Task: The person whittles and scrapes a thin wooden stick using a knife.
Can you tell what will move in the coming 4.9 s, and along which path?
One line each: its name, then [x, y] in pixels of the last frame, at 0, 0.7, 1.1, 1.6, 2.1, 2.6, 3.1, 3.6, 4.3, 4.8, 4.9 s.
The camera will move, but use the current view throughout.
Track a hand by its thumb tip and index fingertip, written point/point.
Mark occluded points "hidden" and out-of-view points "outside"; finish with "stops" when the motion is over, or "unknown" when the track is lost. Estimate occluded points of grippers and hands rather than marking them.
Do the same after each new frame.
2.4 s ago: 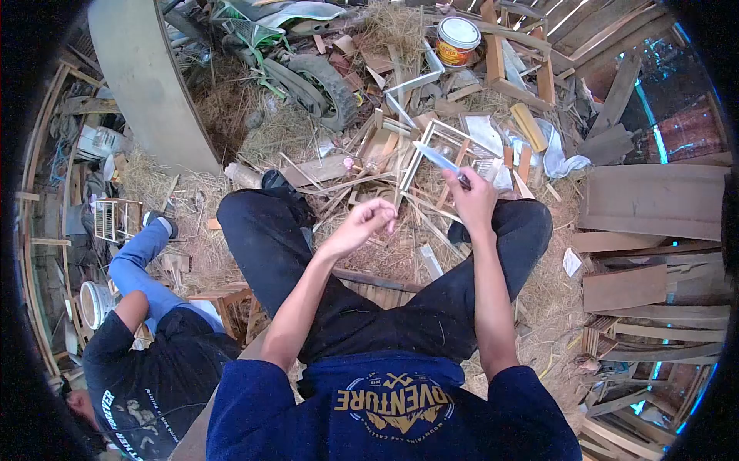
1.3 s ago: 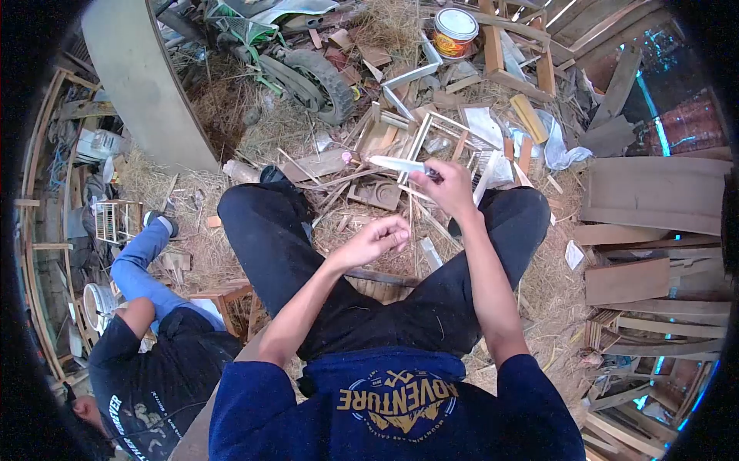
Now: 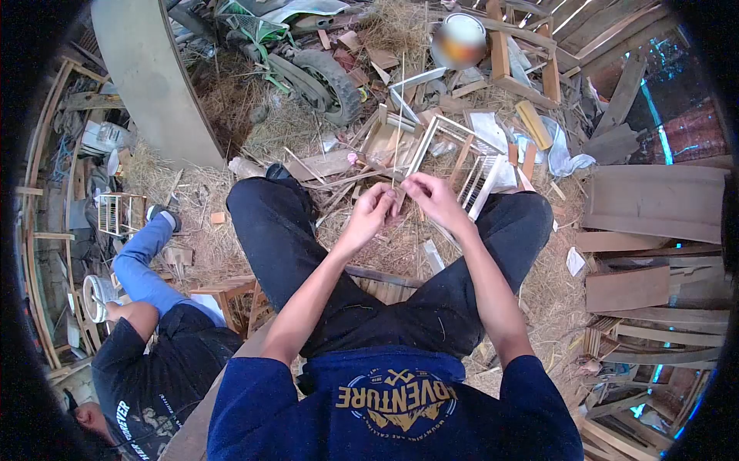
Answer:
knife with dark handle: [402, 179] [393, 198] [427, 162] [404, 172] [404, 164] [443, 158] [416, 198] [437, 164] [395, 179] [378, 187] [380, 182]
very thin wooden stick: [396, 156] [404, 158] [416, 210] [412, 188] [413, 177] [415, 176] [401, 184] hidden hidden hidden hidden
left hand: [394, 192]/[399, 197] [393, 202]/[399, 200] [406, 226]/[410, 229] [409, 222]/[415, 223] [403, 205]/[405, 213] [403, 199]/[400, 201] [391, 195]/[393, 194] [386, 165]/[388, 161] [354, 178]/[355, 176] [345, 181]/[344, 179] [346, 179]/[344, 177]
right hand: [405, 183]/[406, 183] [398, 209]/[408, 193] [428, 169]/[436, 175] [402, 186]/[407, 186] [401, 178]/[412, 182] [437, 170]/[454, 165] [421, 214]/[433, 212] [429, 175]/[431, 185] [385, 183]/[397, 191] [370, 189]/[378, 199] [372, 184]/[379, 194]

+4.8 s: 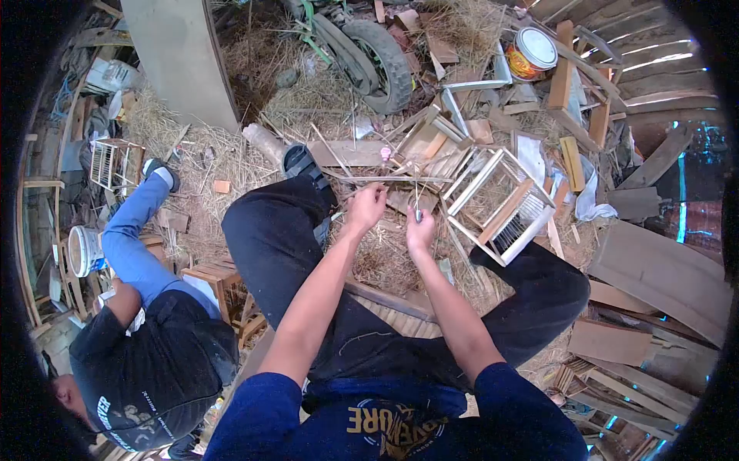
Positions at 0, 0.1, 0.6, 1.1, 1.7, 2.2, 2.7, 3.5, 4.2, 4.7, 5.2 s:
knife with dark handle: [417, 205] [419, 197] [426, 190] [419, 197] [425, 213] [508, 234] [468, 238] [468, 237] [521, 207] [483, 218] [458, 239]
flat pale bamboo stick: [393, 180] [393, 180] [393, 180] [394, 188] [408, 173] [502, 196] [484, 212] [492, 206] [467, 199] [467, 197] [483, 209]
left hand: [384, 193]/[382, 188] [384, 189]/[381, 184] [387, 182]/[385, 169] [393, 191]/[393, 190] [402, 184]/[403, 203] [481, 210]/[472, 237] [461, 227]/[465, 239] [462, 237]/[464, 233] [439, 238]/[436, 249] [449, 226]/[443, 234] [454, 242]/[462, 237]
right hand: [408, 205]/[414, 217] [409, 197]/[414, 209] [418, 186]/[422, 196] [413, 194]/[414, 198] [419, 218]/[416, 222] [503, 246]/[497, 225] [487, 259]/[491, 240] [481, 251]/[491, 245] [529, 228]/[533, 230] [493, 238]/[497, 238] [473, 252]/[487, 249]

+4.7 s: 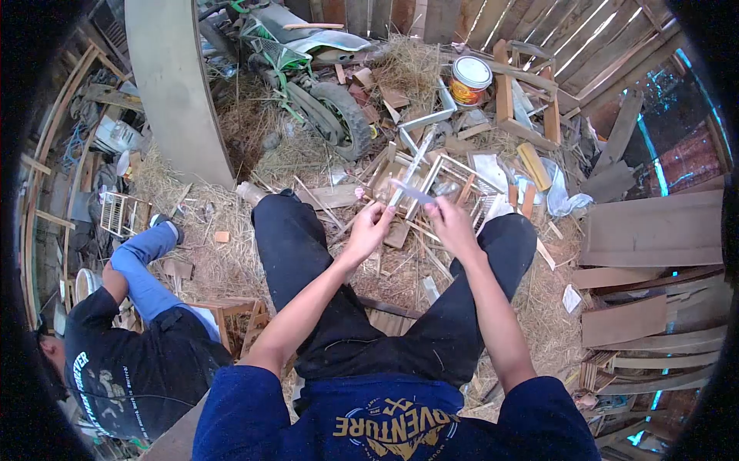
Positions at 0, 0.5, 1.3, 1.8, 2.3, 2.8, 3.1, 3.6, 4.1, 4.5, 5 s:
knife with dark handle: [417, 195] [401, 216] [418, 209] [403, 210] [451, 192] [414, 195] [372, 217] [354, 219] [356, 212] [355, 208] [377, 194]
flat pale bamboo stick: [403, 184] [421, 193] [409, 185] [419, 188] [399, 196] [382, 191] [386, 197] [366, 203] [361, 200] [369, 196] [365, 177]
left hand: [392, 208]/[392, 218] [402, 223]/[410, 219] [395, 214]/[401, 219] [397, 218]/[403, 224] [383, 225]/[381, 235] [374, 212]/[377, 217] [373, 221]/[377, 226] [353, 230]/[361, 230] [353, 220]/[361, 218] [356, 217]/[363, 210] [355, 195]/[364, 189]
right hand: [428, 207]/[437, 212] [415, 223]/[430, 222] [426, 218]/[442, 218] [412, 219]/[427, 214] [462, 203]/[470, 210] [422, 209]/[432, 208] [386, 229]/[394, 226] [367, 227]/[372, 221] [365, 216]/[371, 213] [365, 216]/[370, 212] [388, 202]/[397, 203]

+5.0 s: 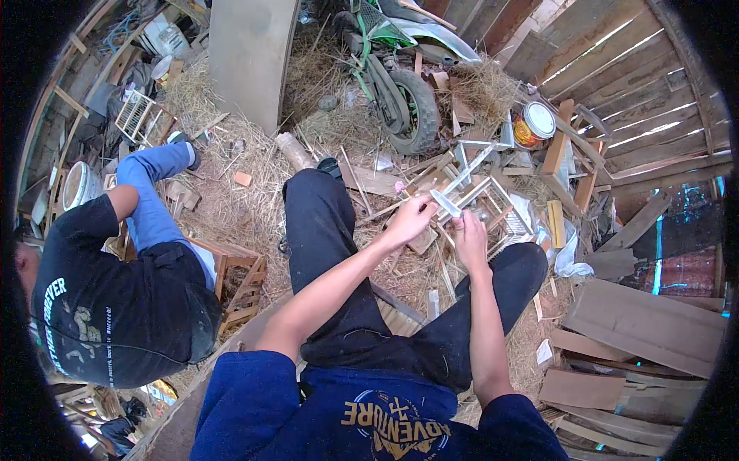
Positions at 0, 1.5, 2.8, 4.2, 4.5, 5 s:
knife with dark handle: [448, 206] [502, 270] [577, 324] [532, 337] [511, 341] [501, 344]
flat pale bamboo stick: [450, 188] [487, 201] [581, 315] [530, 301] [516, 313] [504, 308]
left hand: [436, 201]/[442, 198] [475, 213]/[471, 231] [571, 325]/[568, 327] [518, 307]/[513, 310] [509, 315]/[502, 321] [502, 310]/[498, 313]
right hand: [457, 218]/[462, 221] [506, 283]/[508, 287] [574, 337]/[575, 330] [529, 346]/[522, 351] [505, 349]/[503, 353] [499, 346]/[499, 347]

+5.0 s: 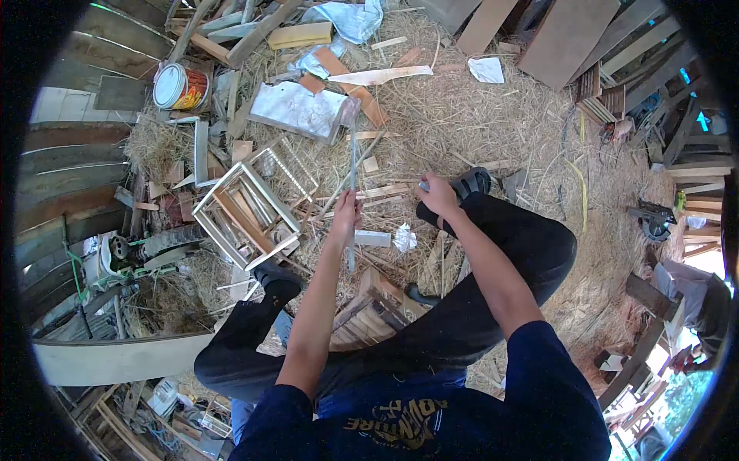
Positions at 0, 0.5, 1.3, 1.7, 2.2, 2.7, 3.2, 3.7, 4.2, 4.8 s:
knife with dark handle: [418, 180] [411, 154] [397, 147] [393, 147] [309, 235] [221, 348] [160, 363] [126, 351] [135, 335] [150, 378]
flat pale bamboo stick: [352, 184] [360, 169] [364, 156] [354, 163] [291, 255] [156, 368] [152, 374] [145, 358] [136, 333] [142, 362]
left hand: [353, 191]/[359, 191] [360, 178]/[360, 175] [362, 163]/[363, 161] [354, 173]/[351, 164] [277, 265]/[284, 245] [185, 381]/[182, 365] [166, 380]/[165, 371] [153, 362]/[154, 356] [151, 344]/[152, 336] [157, 370]/[155, 364]
right hand: [418, 188]/[423, 182] [413, 161]/[416, 162] [403, 160]/[407, 161] [392, 165]/[399, 171] [312, 257]/[315, 257] [235, 360]/[239, 355] [171, 372]/[179, 366] [138, 358]/[140, 355] [140, 340]/[142, 335] [150, 380]/[146, 368]

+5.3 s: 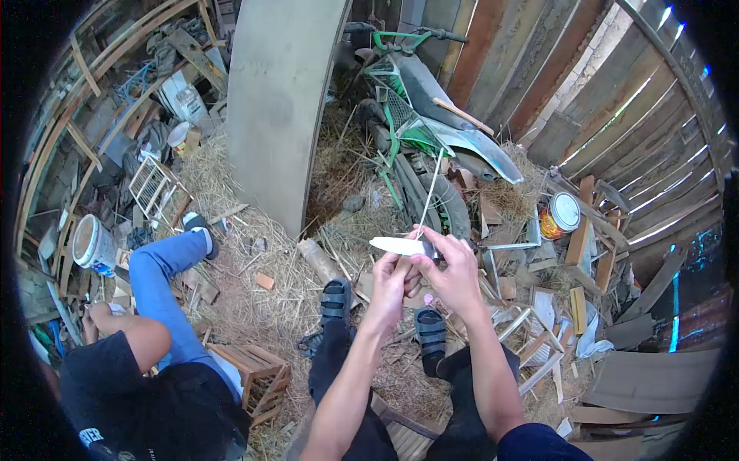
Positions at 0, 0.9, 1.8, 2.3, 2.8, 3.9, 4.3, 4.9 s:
knife with dark handle: [405, 247] [432, 259] [442, 232] [419, 242] [433, 254] [470, 251] [529, 226] [484, 228]
flat pale bamboo stick: [425, 213] [450, 227] [446, 215] [437, 221] [457, 227] [463, 238] [448, 236] [446, 239]
left hand: [414, 253]/[415, 232] [426, 268]/[432, 260] [431, 248]/[436, 239] [426, 251]/[430, 244] [438, 263]/[442, 258] [447, 264]/[448, 260] [429, 258]/[431, 257] [435, 258]/[438, 265]
right hand: [412, 260]/[424, 230] [432, 274]/[451, 243] [446, 244]/[455, 229] [425, 254]/[436, 235] [439, 269]/[445, 238] [460, 243]/[468, 249] [512, 224]/[499, 237] [463, 237]/[475, 217]

